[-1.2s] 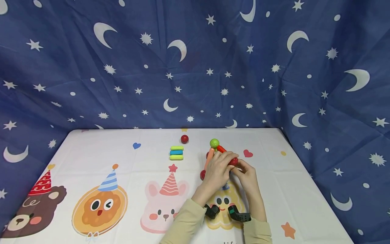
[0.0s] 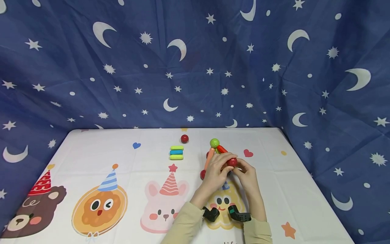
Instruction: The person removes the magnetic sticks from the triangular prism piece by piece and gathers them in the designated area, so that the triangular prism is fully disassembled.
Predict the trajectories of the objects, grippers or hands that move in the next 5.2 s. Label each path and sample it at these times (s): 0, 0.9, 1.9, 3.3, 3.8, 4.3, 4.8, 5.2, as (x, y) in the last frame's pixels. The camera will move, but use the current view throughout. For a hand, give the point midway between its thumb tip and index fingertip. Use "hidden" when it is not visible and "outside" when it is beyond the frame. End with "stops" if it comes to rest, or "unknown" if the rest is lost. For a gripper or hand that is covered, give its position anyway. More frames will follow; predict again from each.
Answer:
red magnetic ball: (232, 162) (229, 158) (218, 149) (176, 132) (175, 136) stops
left hand: (235, 162) (232, 159) (220, 149) (177, 132) (175, 135) (176, 137) (175, 135) (172, 131)

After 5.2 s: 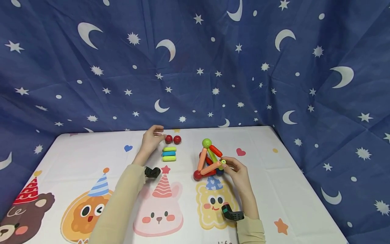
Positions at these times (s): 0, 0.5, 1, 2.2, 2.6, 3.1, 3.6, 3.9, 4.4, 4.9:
long peach magnetic stick: (210, 168) (210, 168) (210, 168) (211, 167) (209, 167) (201, 167) (197, 165) (196, 164) stops
left hand: (164, 131) (173, 136) (193, 154) (209, 168) (207, 169) (202, 168) (199, 166) stops

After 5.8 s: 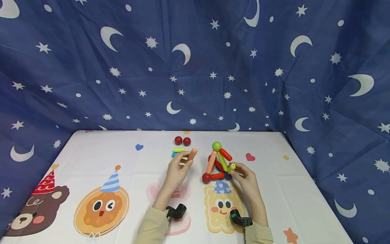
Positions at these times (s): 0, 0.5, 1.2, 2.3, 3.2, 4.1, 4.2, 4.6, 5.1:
long peach magnetic stick: (191, 156) (174, 148) (161, 145) (157, 151) stops
left hand: (192, 157) (173, 151) (159, 147) (153, 151) (151, 146) (187, 146) (193, 147) (213, 147) (225, 152)

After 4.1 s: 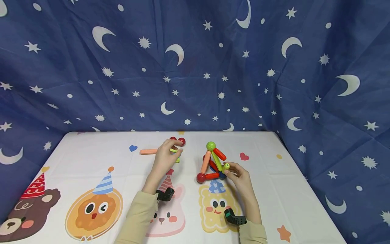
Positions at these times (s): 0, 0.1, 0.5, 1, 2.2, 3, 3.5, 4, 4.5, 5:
short red magnetic stick: (220, 154) (220, 154) (220, 154) (220, 155) (210, 153) (208, 149) (202, 148) (183, 152) (175, 162) (172, 165)
left hand: (182, 147) (187, 147) (207, 147) (219, 152) (211, 151) (209, 148) (205, 148) (185, 150) (176, 163) (172, 166)

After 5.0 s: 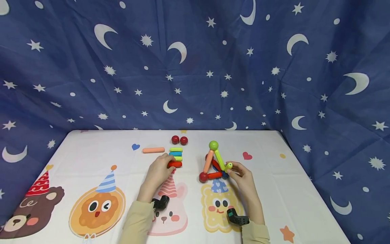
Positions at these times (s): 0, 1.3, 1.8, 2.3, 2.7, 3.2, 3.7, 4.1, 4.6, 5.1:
short lime-green magnetic stick: (229, 167) (229, 167) (229, 167) (229, 167) (228, 168) (229, 169) (226, 170) (226, 169) (217, 166) (200, 165)
left hand: (175, 165) (171, 161) (190, 162) (220, 164) (230, 166) (231, 167) (228, 169) (227, 168) (219, 166) (202, 164)

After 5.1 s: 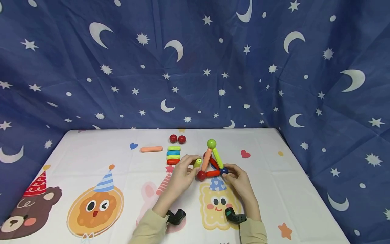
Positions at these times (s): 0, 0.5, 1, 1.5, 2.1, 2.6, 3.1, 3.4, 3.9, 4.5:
short lime-green magnetic stick: (197, 163) (179, 164) (173, 168) stops
left hand: (199, 163) (181, 164) (174, 168) (170, 168) (169, 167) (169, 164) (175, 157) (185, 149) (208, 141) (213, 143)
right hand: (223, 170) (223, 170) (222, 170) (223, 170) (223, 170) (223, 169) (224, 162) (220, 155) (214, 150) (212, 149)

